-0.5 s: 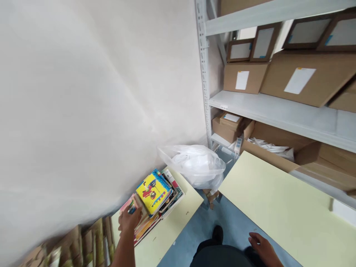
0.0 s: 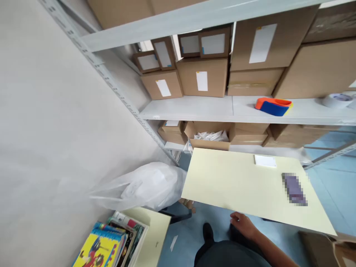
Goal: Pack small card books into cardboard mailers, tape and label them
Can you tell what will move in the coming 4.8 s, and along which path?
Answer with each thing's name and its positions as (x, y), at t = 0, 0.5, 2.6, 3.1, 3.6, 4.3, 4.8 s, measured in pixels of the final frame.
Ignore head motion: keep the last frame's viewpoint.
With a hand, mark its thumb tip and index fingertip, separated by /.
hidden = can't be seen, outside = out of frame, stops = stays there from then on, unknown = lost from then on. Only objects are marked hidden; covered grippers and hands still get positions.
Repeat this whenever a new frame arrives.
right hand: (231, 220)/(229, 217) (237, 200)/(235, 199) (241, 174)/(240, 176) (236, 173)/(235, 176) (234, 174)/(234, 177) (232, 177)/(232, 180) (231, 176)/(232, 179)

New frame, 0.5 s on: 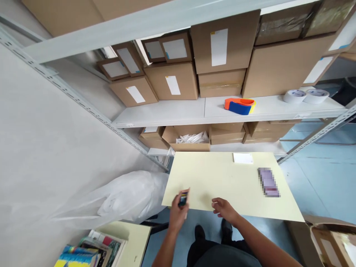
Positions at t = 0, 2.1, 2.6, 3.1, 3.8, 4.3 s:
right hand: (211, 203)/(211, 201) (217, 175)/(217, 178) (213, 175)/(214, 177) (211, 176)/(211, 179) (210, 179)/(210, 182) (209, 179)/(209, 181)

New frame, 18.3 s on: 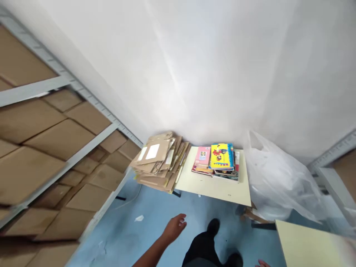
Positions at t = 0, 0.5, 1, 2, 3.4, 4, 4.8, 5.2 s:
brown cardboard mailer with white labels: (152, 151) (147, 152) (130, 146) (150, 165) outside outside outside outside
left hand: (184, 223)/(187, 217) (149, 163)/(152, 154) (126, 154)/(132, 148) (140, 180)/(146, 171) outside outside outside outside

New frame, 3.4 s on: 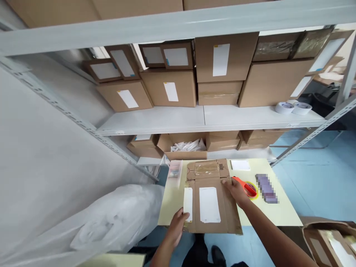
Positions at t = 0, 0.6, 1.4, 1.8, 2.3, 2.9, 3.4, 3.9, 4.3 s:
brown cardboard mailer with white labels: (210, 197) (204, 193) (208, 190) (213, 196) (212, 199) (208, 199) (207, 193) (206, 194) (209, 194)
left hand: (191, 213)/(193, 209) (187, 202)/(187, 197) (212, 203)/(215, 204) (205, 191)/(207, 194) (200, 187)/(202, 185) (191, 186)/(193, 186) (187, 187)/(191, 187) (193, 190)/(191, 184) (196, 191)/(188, 185)
right hand: (223, 180)/(222, 180) (223, 200)/(224, 196) (224, 179)/(224, 175) (221, 187)/(226, 190) (226, 187)/(222, 185) (225, 204)/(225, 203) (222, 196)/(226, 193) (224, 197)/(221, 184) (241, 190)/(241, 185)

